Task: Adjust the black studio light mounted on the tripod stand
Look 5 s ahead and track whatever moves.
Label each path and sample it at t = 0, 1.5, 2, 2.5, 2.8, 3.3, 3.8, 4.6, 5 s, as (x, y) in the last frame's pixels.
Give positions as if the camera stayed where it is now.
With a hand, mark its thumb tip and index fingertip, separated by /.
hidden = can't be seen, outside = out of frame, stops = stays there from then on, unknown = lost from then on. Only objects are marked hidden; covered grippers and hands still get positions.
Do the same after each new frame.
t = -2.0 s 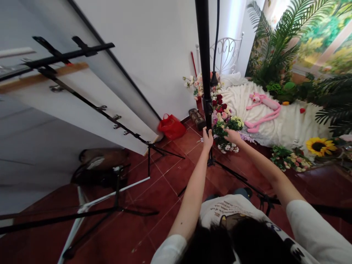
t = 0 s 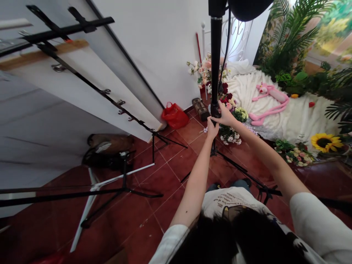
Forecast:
black studio light with round reflector on tripod stand: (215, 81) (215, 80) (215, 80) (214, 83) (214, 83) (237, 129) stops
left hand: (219, 119)/(214, 116) (219, 120)/(214, 117) (219, 120)/(214, 117) (219, 120)/(214, 117) (218, 121)/(213, 119) (249, 155)/(249, 155) outside outside outside
right hand: (210, 117)/(212, 104) (219, 113)/(220, 112) (216, 111)/(220, 109) (218, 111)/(219, 113) (241, 154)/(238, 151) (287, 192)/(287, 192) outside outside outside

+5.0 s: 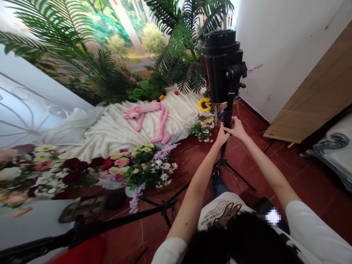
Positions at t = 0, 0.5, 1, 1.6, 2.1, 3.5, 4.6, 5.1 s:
black studio light with round reflector on tripod stand: (71, 236) (71, 236) (71, 236) (71, 236) (71, 236) (71, 236) (71, 236) outside
black studio light with red stripe on tripod stand: (230, 92) (233, 78) (236, 71) (236, 68) (236, 67) (233, 69) (200, 163) (200, 163)
left hand: (231, 129)/(228, 122) (229, 125)/(228, 123) (228, 125)/(228, 125) (228, 125)/(227, 124) (228, 125)/(227, 124) (230, 125)/(227, 123) (82, 235)/(79, 232) (71, 235)/(82, 224)
right hand: (224, 127)/(228, 122) (217, 113)/(222, 117) (217, 98)/(220, 102) (233, 130)/(235, 137) (235, 129)/(236, 138) (232, 123)/(229, 135) (175, 147)/(176, 153) (73, 215)/(87, 217)

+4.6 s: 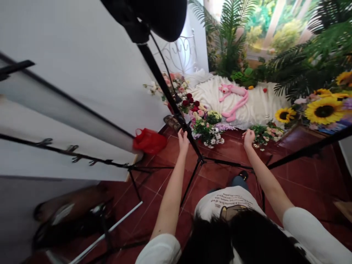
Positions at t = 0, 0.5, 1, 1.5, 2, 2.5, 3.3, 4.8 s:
black studio light with round reflector on tripod stand: (164, 87) (168, 88) (170, 90) (170, 89) (171, 90) (170, 88) (172, 94) (174, 96)
right hand: (249, 129)/(247, 132) (188, 119)/(190, 125) unknown

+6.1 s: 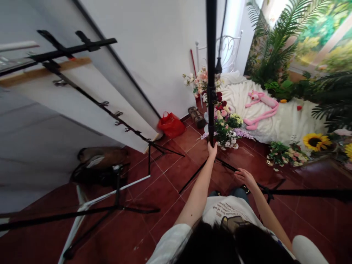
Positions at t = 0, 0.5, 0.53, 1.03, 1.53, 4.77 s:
black studio light with round reflector on tripod stand: (211, 94) (240, 129) stops
black studio light with red stripe on tripod stand: (319, 193) (319, 193) (319, 193) outside outside outside
left hand: (219, 140)/(216, 141) (274, 164)/(272, 168) (282, 166)/(280, 169) outside outside outside
right hand: (240, 170)/(239, 169) (286, 205)/(284, 204) (288, 208)/(287, 206) (343, 213)/(346, 211) outside outside

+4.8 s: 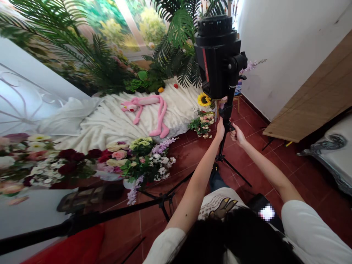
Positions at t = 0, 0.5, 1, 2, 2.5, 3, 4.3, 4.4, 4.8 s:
black studio light with round reflector on tripod stand: (69, 226) (69, 226) (69, 226) (69, 226) (69, 226) hidden hidden outside hidden
black studio light with red stripe on tripod stand: (229, 84) (229, 85) (229, 83) (208, 150) stops
left hand: (222, 116)/(228, 119) (222, 115)/(229, 120) (222, 116)/(228, 119) (182, 184)/(184, 186) (101, 214)/(83, 222) (55, 230)/(68, 218) (55, 231)/(65, 220) (55, 231)/(65, 220) (50, 235)/(61, 221)
right hand: (232, 122)/(237, 133) (233, 128)/(236, 126) (229, 126)/(236, 132) (221, 135)/(223, 142) (134, 175)/(142, 173) (86, 201)/(76, 208) (87, 201)/(71, 210) (88, 198)/(74, 209) (105, 200)/(90, 203)

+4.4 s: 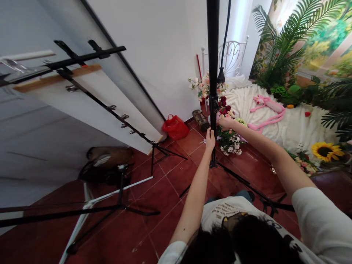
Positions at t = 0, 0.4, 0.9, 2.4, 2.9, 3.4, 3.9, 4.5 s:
left hand: (212, 129)/(213, 128) (211, 129)/(213, 127) (212, 129)/(213, 128) (218, 132)/(214, 129) stops
right hand: (223, 130)/(217, 127) (224, 138)/(220, 132) (214, 122)/(225, 101) (214, 134)/(215, 126) (219, 123)/(217, 123) unknown

